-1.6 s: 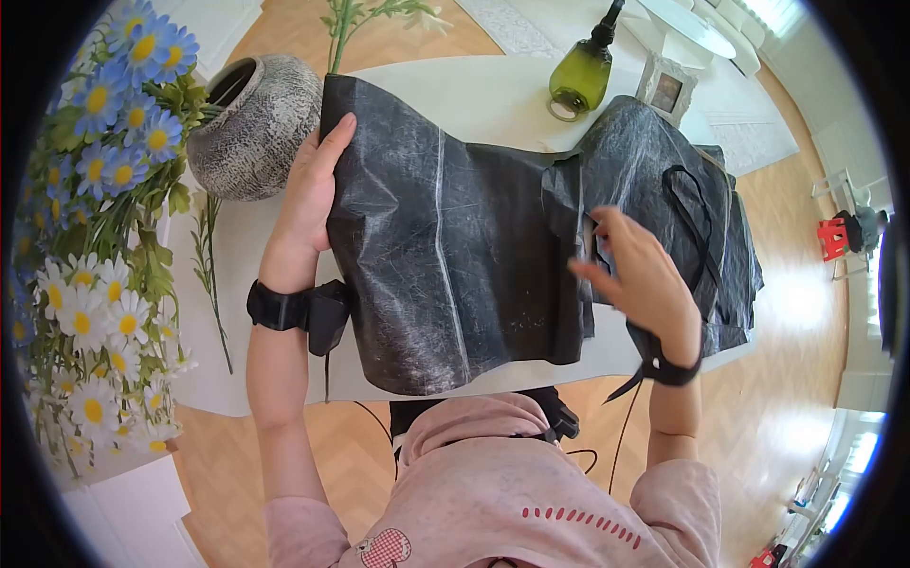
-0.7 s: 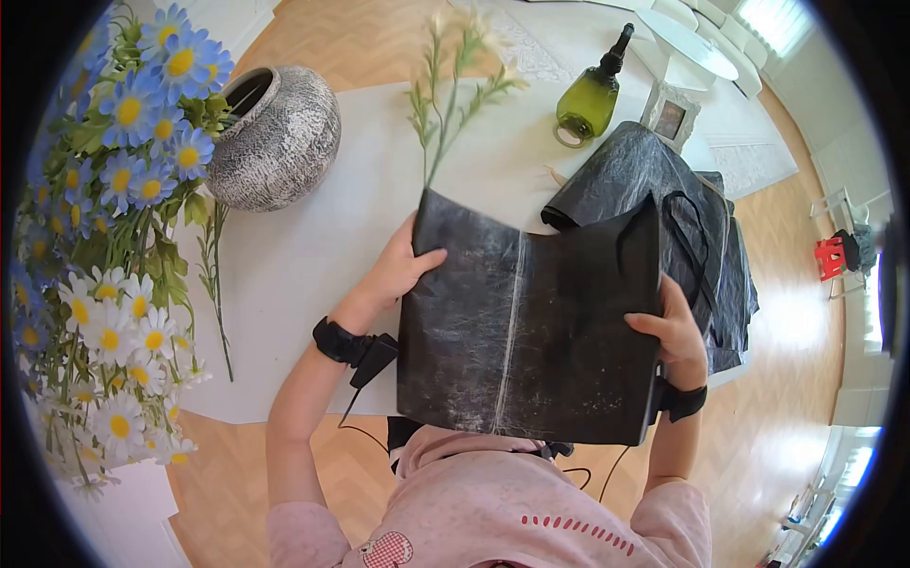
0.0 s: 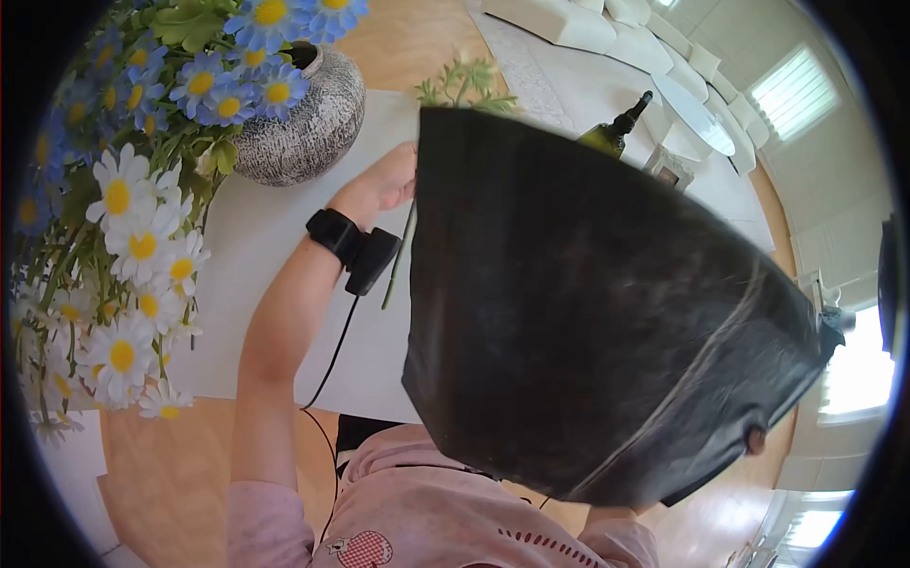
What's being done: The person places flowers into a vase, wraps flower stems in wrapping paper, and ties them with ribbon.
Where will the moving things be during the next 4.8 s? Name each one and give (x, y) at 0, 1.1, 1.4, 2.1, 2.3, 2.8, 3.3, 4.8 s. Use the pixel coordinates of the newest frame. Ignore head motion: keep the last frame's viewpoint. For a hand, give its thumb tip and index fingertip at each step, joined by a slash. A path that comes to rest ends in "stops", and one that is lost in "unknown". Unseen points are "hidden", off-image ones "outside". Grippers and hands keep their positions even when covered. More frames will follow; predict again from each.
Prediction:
black wrapping paper sheet: (597, 305) (479, 291) (414, 336) (407, 337) (418, 341) (421, 336) (409, 335) (410, 329)
cream lily stem: (455, 97) (457, 73) (522, 147) (520, 182) (531, 198) (536, 210) (526, 208) (516, 215)
left hand: (443, 158)/(455, 155) (445, 97)/(450, 106) (527, 165)/(533, 178) (525, 200)/(528, 207) (536, 214)/(539, 218) (538, 245)/(534, 241) (519, 263)/(517, 255) (511, 232)/(498, 229)
right hand: (738, 368)/(742, 330) (605, 306)/(602, 288) (523, 304)/(522, 281) (520, 325)/(520, 318) (525, 316)/(522, 305) (521, 330)/(512, 317) (525, 297)/(518, 299) (512, 334)/(513, 315)

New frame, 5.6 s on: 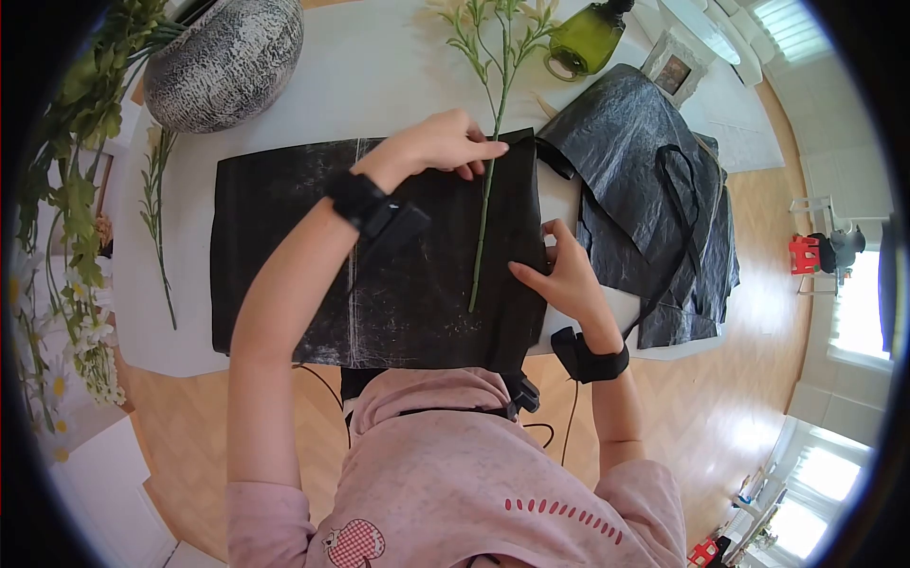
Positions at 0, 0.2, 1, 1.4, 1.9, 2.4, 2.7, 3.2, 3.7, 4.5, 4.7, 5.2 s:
black wrapping paper sheet: (384, 267) (389, 272) (381, 262) (374, 272) (372, 262) (408, 224) (383, 205) (379, 222) (382, 260) (375, 261) (369, 263) (357, 268)
cream lily stem: (499, 121) (506, 122) (515, 106) (506, 101) (499, 89) (504, 91) (499, 111) (515, 132) (508, 110) (478, 111) (480, 110) (473, 104)
left hand: (494, 155)/(478, 156) (523, 153)/(510, 163) (487, 136)/(487, 122) (503, 173)/(488, 149) (495, 139)/(487, 133) (499, 152)/(493, 138) (509, 195)/(504, 188) (517, 201)/(515, 198) (489, 158)/(474, 145) (461, 147)/(452, 141) (474, 136)/(454, 140) (477, 142)/(452, 142)
right hand: (514, 264)/(537, 241) (519, 264)/(538, 246) (522, 252)/(539, 258) (512, 270)/(527, 271) (511, 242)/(534, 252) (542, 215)/(552, 228) (522, 236)/(526, 239) (516, 223)/(530, 202) (524, 231)/(538, 231) (521, 275)/(539, 274) (517, 290)/(534, 284) (465, 308)/(478, 286)

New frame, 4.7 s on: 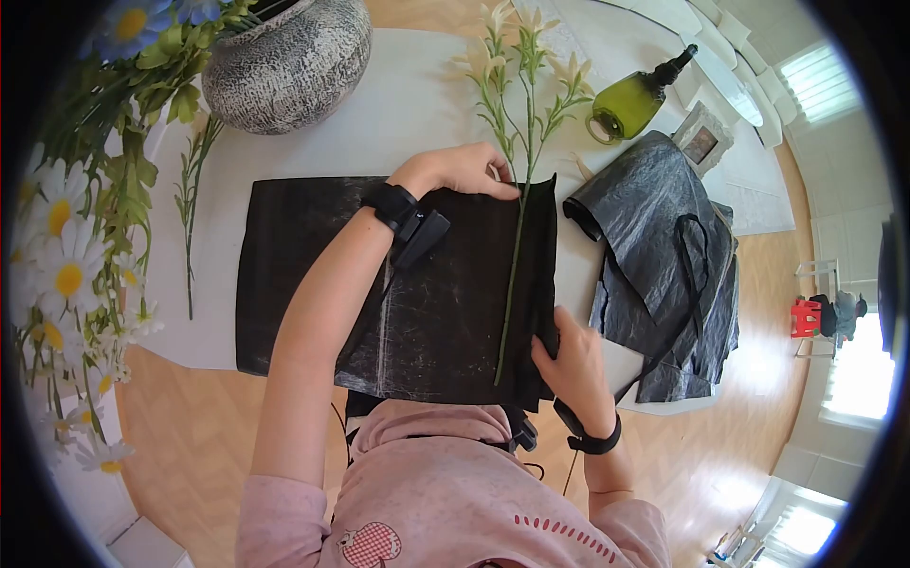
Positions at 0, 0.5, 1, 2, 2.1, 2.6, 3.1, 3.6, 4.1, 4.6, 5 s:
black wrapping paper sheet: (404, 294) (393, 298) (407, 283) (477, 313) (540, 332) (672, 303) (596, 300) (553, 310) (529, 288) (531, 293) (520, 285)
cream lily stem: (529, 168) (525, 162) (527, 150) (564, 144) (558, 135) (536, 131) (506, 133) (503, 135) (492, 118) (497, 106) (496, 97)
left hand: (519, 191)/(498, 189) (520, 196)/(495, 190) (504, 186)/(503, 181) (564, 197)/(564, 190) (610, 192)/(619, 192) (543, 216)/(544, 214) (516, 197)/(514, 197) (515, 206)/(515, 204) (502, 196)/(510, 205) (494, 189)/(503, 202) (493, 186)/(510, 200)
right hand: (538, 338)/(554, 335) (494, 350)/(507, 331) (496, 303)/(517, 264) (525, 301)/(530, 288) (526, 299)/(525, 287) (550, 264)/(516, 261) (719, 288)/(702, 273) (540, 208)/(553, 170) (498, 143)/(505, 141) (488, 128)/(507, 122) (484, 137)/(492, 133)

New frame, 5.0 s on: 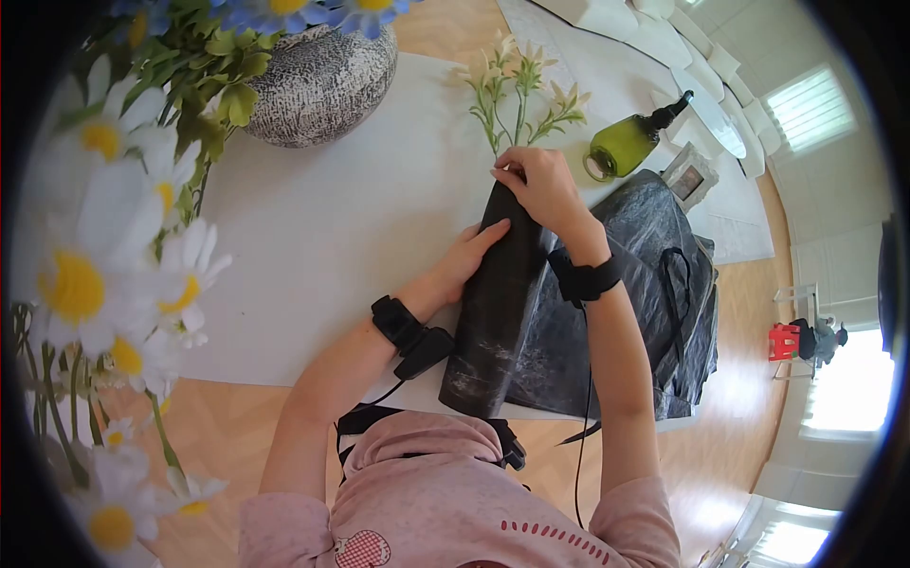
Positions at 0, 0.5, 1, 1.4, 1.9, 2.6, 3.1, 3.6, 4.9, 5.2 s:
black wrapping paper sheet: (523, 312) (514, 303) (518, 301) (521, 296) (515, 302) (516, 300) (512, 302) (528, 294) (426, 296) (388, 246)
cream lily stem: (512, 135) (511, 131) (513, 135) (515, 120) (508, 131) (519, 129) (524, 129) (545, 147) (559, 182) (540, 185)
left hand: (503, 219)/(515, 233) (496, 215)/(508, 229) (500, 222)/(511, 220) (502, 223)/(508, 235) (492, 206)/(505, 228) (502, 213)/(508, 232) (510, 256)/(500, 237) (524, 286)/(525, 252) (318, 198)/(361, 191) (320, 348)/(356, 330)
right hand: (499, 173)/(505, 169) (498, 163)/(508, 164) (509, 157)/(520, 165) (503, 154)/(514, 146) (499, 150)/(517, 164) (513, 141)/(503, 159) (511, 144)/(514, 160) (514, 206)/(518, 220) (536, 224)/(526, 215) (519, 224)/(508, 222)

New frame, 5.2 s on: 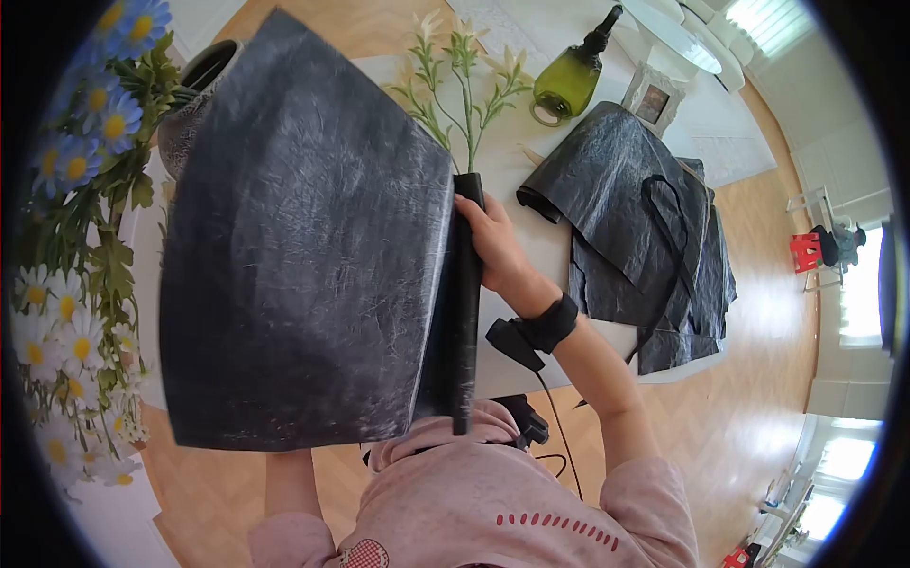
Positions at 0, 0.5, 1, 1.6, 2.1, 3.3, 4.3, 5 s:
black wrapping paper sheet: (327, 256) (414, 315) (453, 326) (478, 294) (470, 309) (471, 318) (411, 297) (478, 304)
cream lily stem: (469, 149) (444, 144) (442, 148) (437, 148) (438, 145) (476, 129) (449, 129) (438, 153)
left hand: (288, 365)/(320, 340) (415, 257)/(430, 243) (442, 272)/(447, 258) (449, 279)/(451, 255) (437, 281)/(443, 249) (413, 192)/(411, 180) (360, 367)/(354, 349) (460, 236)/(457, 226)
right hand: (457, 195)/(450, 196) (492, 180)/(494, 163) (420, 224)/(417, 207) (473, 190)/(477, 180) (465, 206)/(473, 202) (498, 244)/(478, 236) (476, 254)/(454, 256) (521, 206)/(508, 200)

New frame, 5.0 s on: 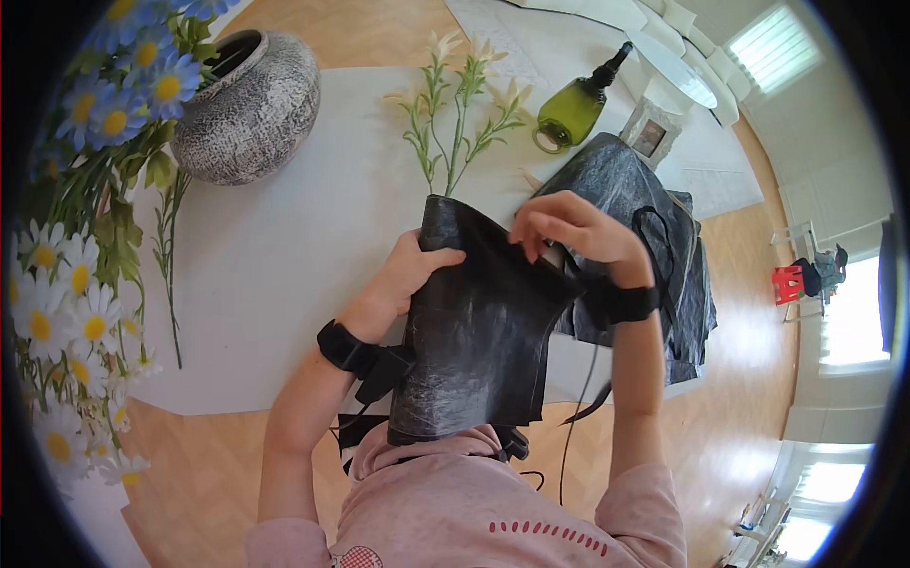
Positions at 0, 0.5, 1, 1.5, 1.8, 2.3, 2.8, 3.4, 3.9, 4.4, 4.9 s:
black wrapping paper sheet: (476, 319) (474, 323) (475, 324) (478, 310) (473, 287) (485, 309) (494, 265) (532, 298) (435, 308) (427, 288) (491, 293)
cream lily stem: (448, 170) (443, 170) (434, 175) (425, 161) (429, 145) (441, 132) (418, 103) (431, 145) (427, 135) (418, 132) (422, 159)
left hand: (463, 253)/(459, 243) (447, 244)/(455, 238) (449, 247)/(458, 237) (456, 222)/(462, 217) (470, 195)/(469, 186) (444, 194)/(457, 192) (395, 207)/(412, 176) (425, 183)/(442, 186) (428, 196)/(446, 190) (422, 197)/(450, 190) (456, 217)/(448, 207)
right hand: (526, 229)/(513, 222) (497, 217)/(503, 217) (499, 220)/(519, 203) (467, 262)/(491, 242) (442, 313)/(465, 280) (495, 281)/(476, 277) (496, 285)/(462, 289) (503, 307)/(472, 319) (489, 311)/(470, 311) (472, 316)/(462, 295) (507, 144)/(493, 139)

